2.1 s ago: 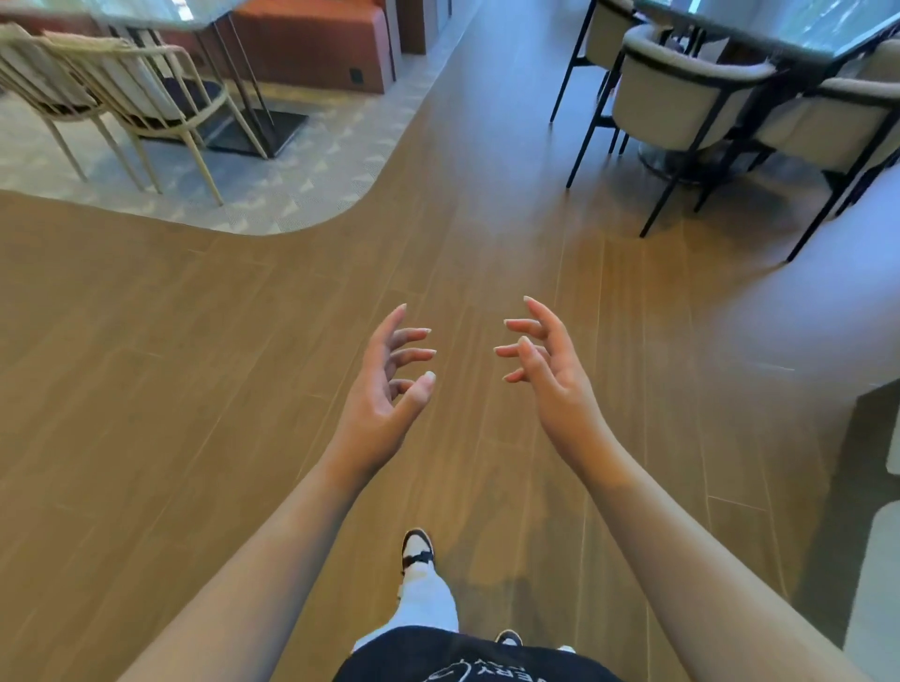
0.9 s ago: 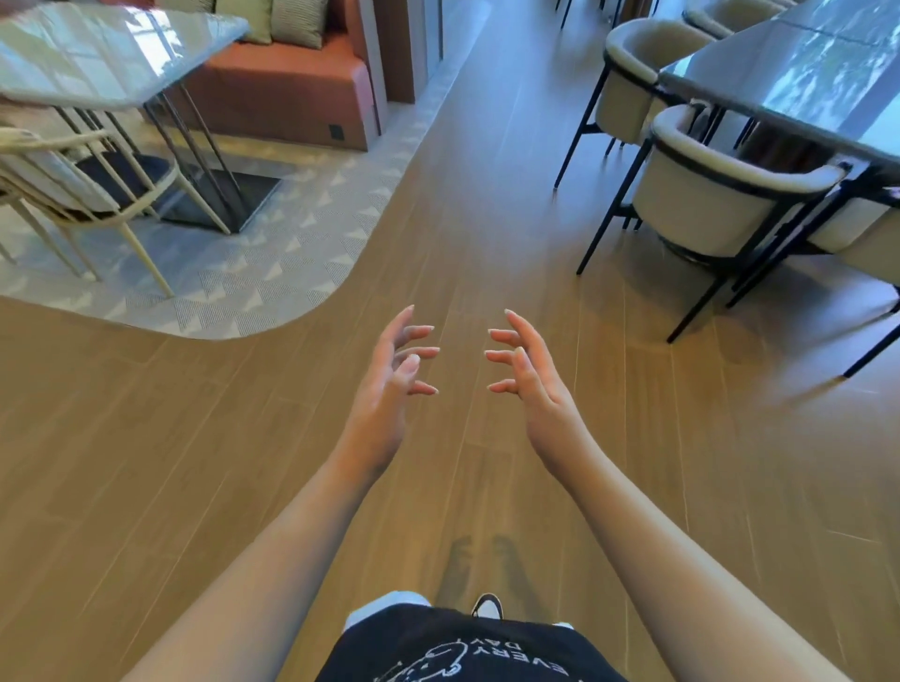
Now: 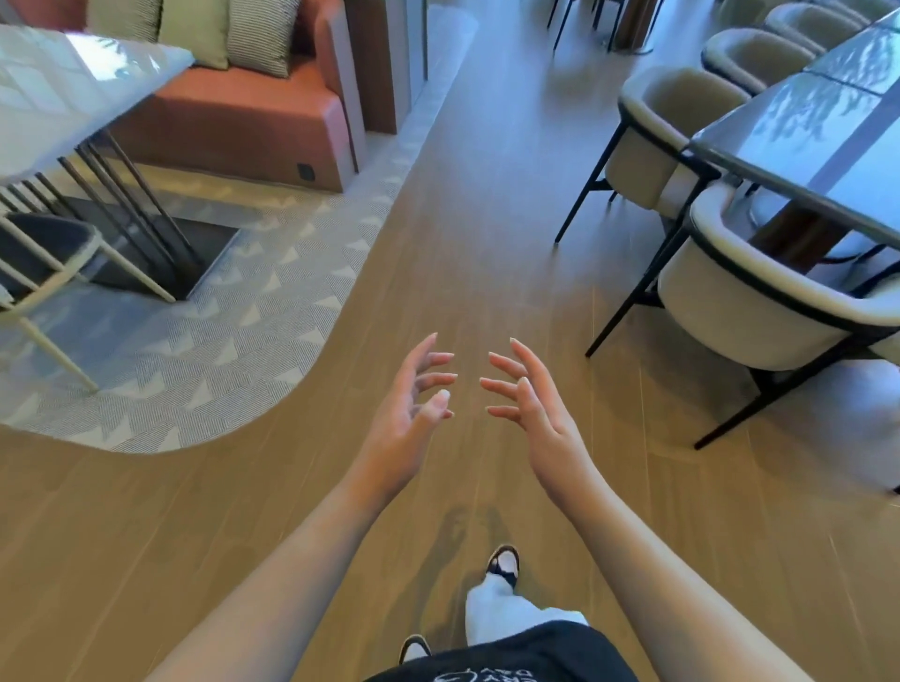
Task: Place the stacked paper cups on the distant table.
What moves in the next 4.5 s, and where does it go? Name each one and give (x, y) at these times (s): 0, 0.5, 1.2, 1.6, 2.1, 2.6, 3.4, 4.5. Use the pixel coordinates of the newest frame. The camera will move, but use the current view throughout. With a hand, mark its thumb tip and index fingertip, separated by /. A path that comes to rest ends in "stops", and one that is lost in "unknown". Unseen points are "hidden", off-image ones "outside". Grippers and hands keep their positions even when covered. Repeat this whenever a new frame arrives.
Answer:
left hand: (445, 390)/(437, 337) (523, 193)/(508, 167) (500, 75)/(493, 61) (531, 42)/(525, 32) (540, 1)/outside outside outside outside
right hand: (516, 377)/(510, 341) (558, 203)/(554, 183) (535, 79)/(534, 70) (555, 45)/(554, 42) (559, 6)/(557, 4) outside outside outside

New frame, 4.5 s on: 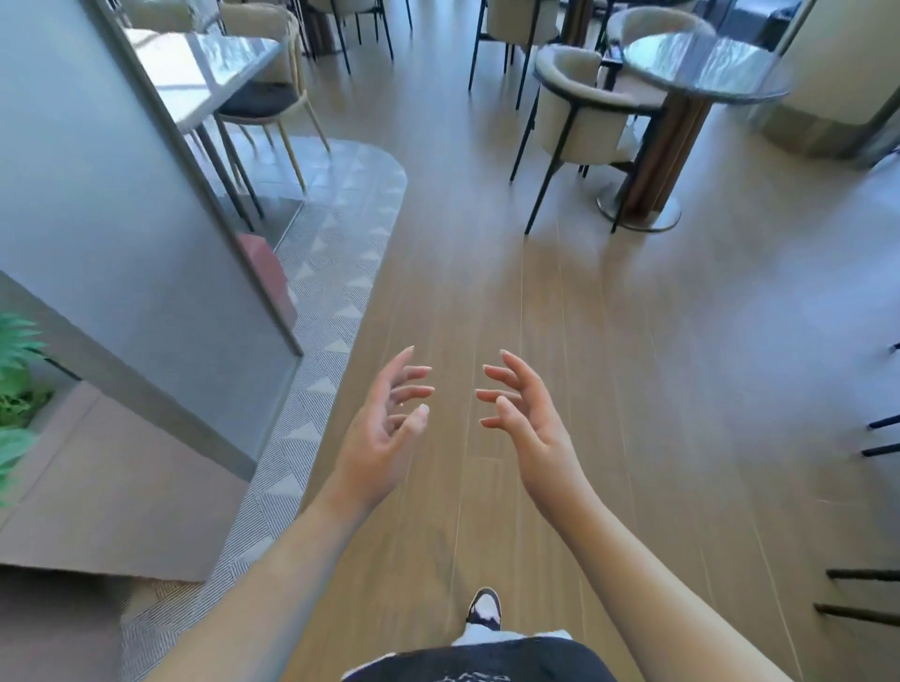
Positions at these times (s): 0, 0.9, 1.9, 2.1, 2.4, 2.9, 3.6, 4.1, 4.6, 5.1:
left hand: (423, 404)/(411, 351) (392, 145)/(387, 123) (414, 29)/(410, 13) (403, 15)/(399, 4) (404, 2)/outside outside outside outside outside outside
right hand: (500, 397)/(502, 355) (434, 149)/(435, 126) (443, 30)/(443, 17) (429, 17)/outside outside outside outside outside outside outside

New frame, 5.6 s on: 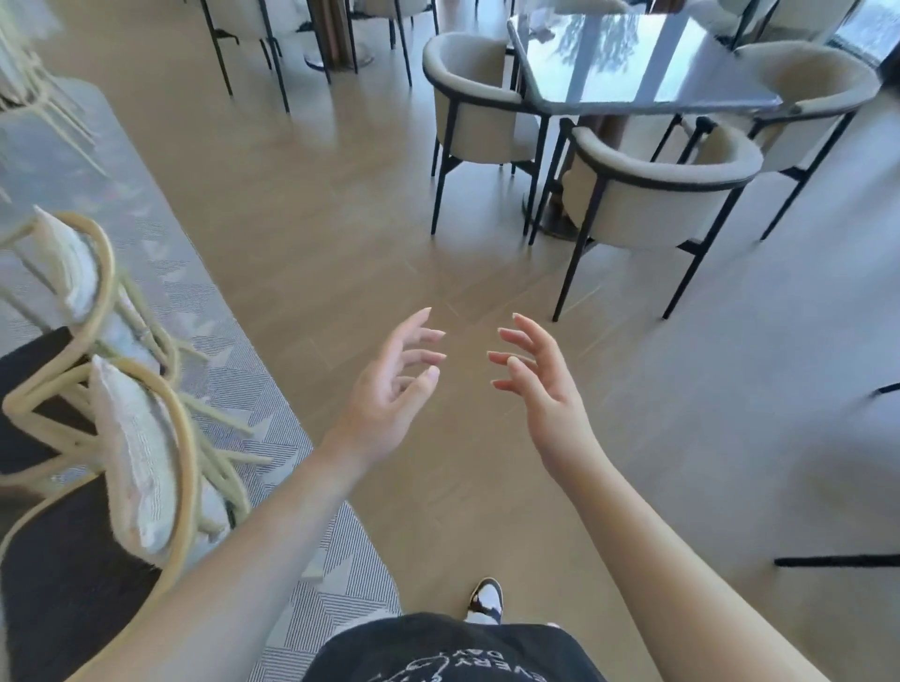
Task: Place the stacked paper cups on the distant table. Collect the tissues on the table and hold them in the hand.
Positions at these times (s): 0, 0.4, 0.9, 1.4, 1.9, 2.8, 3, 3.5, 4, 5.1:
left hand: (430, 367)/(427, 313) (397, 261)/(389, 225) (352, 122)/(349, 96) (394, 48)/(392, 27) (394, 11)/outside outside outside outside outside outside
right hand: (512, 359)/(514, 317) (446, 253)/(444, 226) (395, 128)/(395, 110) (430, 50)/(432, 35) (421, 15)/(422, 2) outside outside outside outside outside

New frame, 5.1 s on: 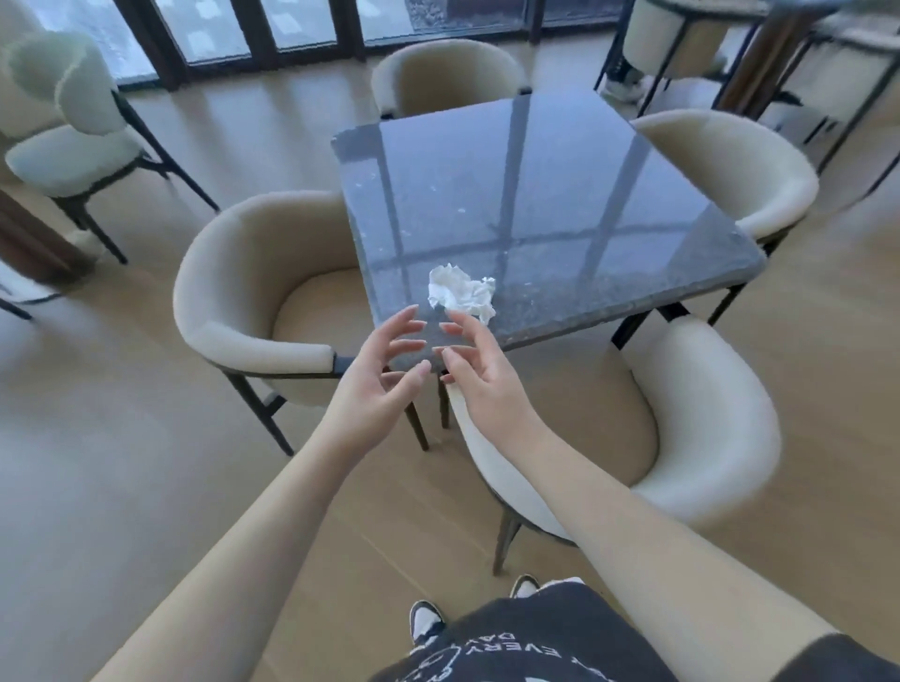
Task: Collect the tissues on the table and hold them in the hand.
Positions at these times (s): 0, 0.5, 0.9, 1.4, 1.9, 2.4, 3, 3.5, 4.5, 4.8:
crumpled white tissue: (461, 293) (461, 293) (461, 293) (474, 298) (468, 321) (515, 322) (651, 466) outside hidden hidden
left hand: (428, 361)/(418, 308) (502, 321)/(504, 278) (488, 292)/(491, 275) (465, 311)/(467, 280) (457, 323)/(446, 317) (504, 315)/(519, 322) (653, 469)/(697, 478) outside unknown
right hand: (444, 348)/(441, 312) (544, 315)/(545, 283) (533, 300)/(531, 272) (519, 292)/(521, 263) (521, 297)/(527, 272) (564, 332)/(574, 301) (719, 563)/(763, 543) outside unknown

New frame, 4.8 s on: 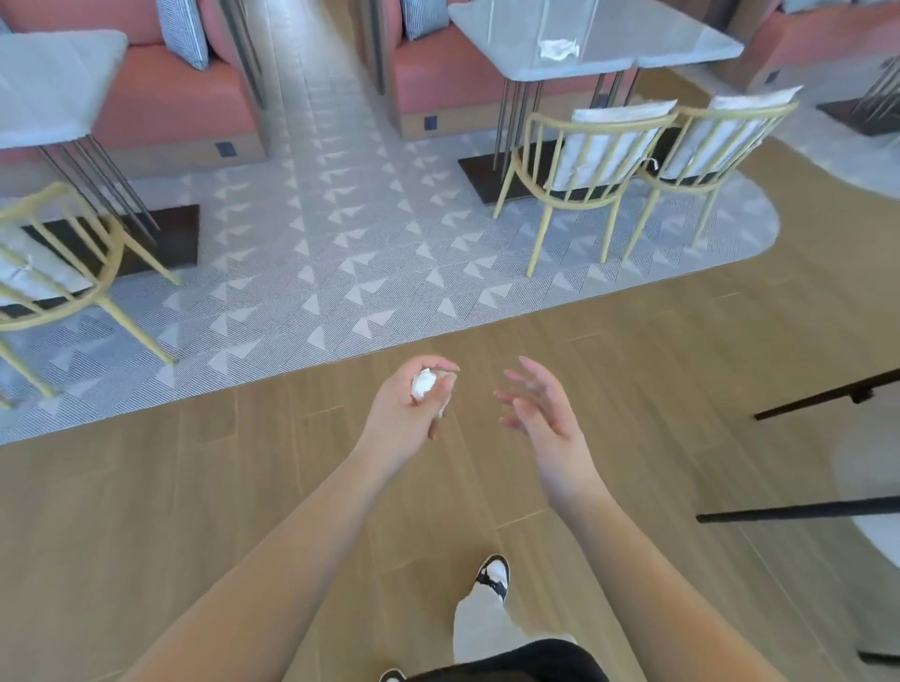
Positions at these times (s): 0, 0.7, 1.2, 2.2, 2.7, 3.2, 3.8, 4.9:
crumpled white tissue: (425, 384) (483, 203) (469, 113) (500, 33) (500, 7) outside outside outside
left hand: (450, 377)/(456, 374) (476, 196)/(491, 204) (468, 111)/(479, 113) (497, 33)/(503, 37) (495, 12)/(504, 6) outside outside outside
right hand: (521, 401)/(518, 362) (542, 216)/(540, 193) (526, 125)/(523, 108) (537, 47)/(534, 34) (537, 15)/(535, 4) (553, 2)/outside (546, 25)/(548, 20) (552, 45)/(554, 41)

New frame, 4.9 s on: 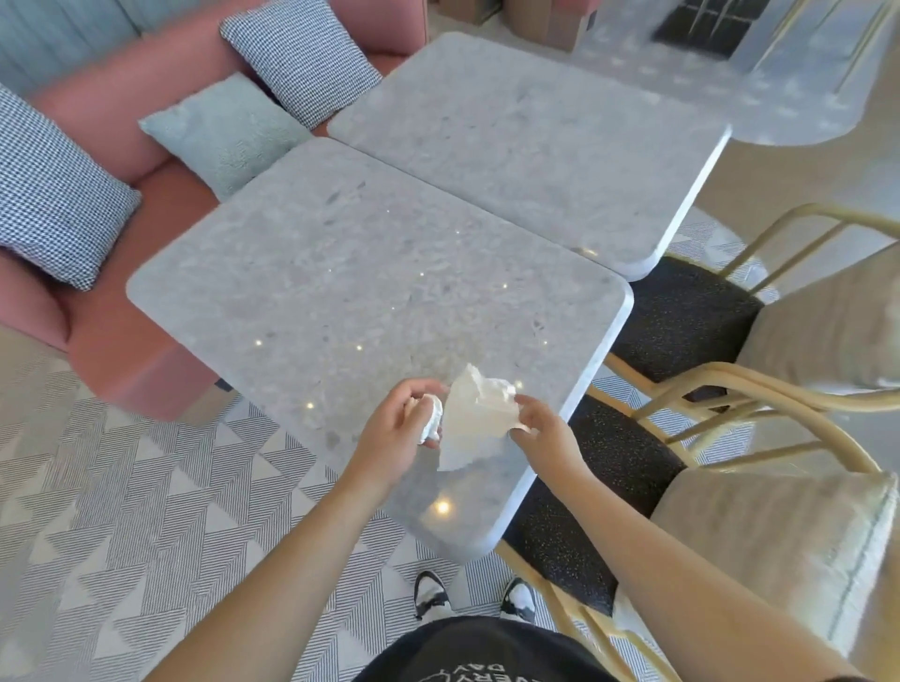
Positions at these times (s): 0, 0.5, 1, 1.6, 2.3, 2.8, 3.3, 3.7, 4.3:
crumpled white tissue: (430, 418) (501, 425) hidden hidden hidden hidden hidden hidden hidden
stained white tissue: (475, 416) (533, 427) (592, 480) (631, 620) outside outside outside hidden hidden
left hand: (430, 401)/(444, 393) (516, 436)/(498, 373) (657, 558)/(616, 442) (653, 648)/(686, 622) outside outside unknown
right hand: (511, 427)/(515, 426) (549, 430)/(522, 417) (618, 482)/(577, 460) (659, 654)/(655, 654) outside unknown

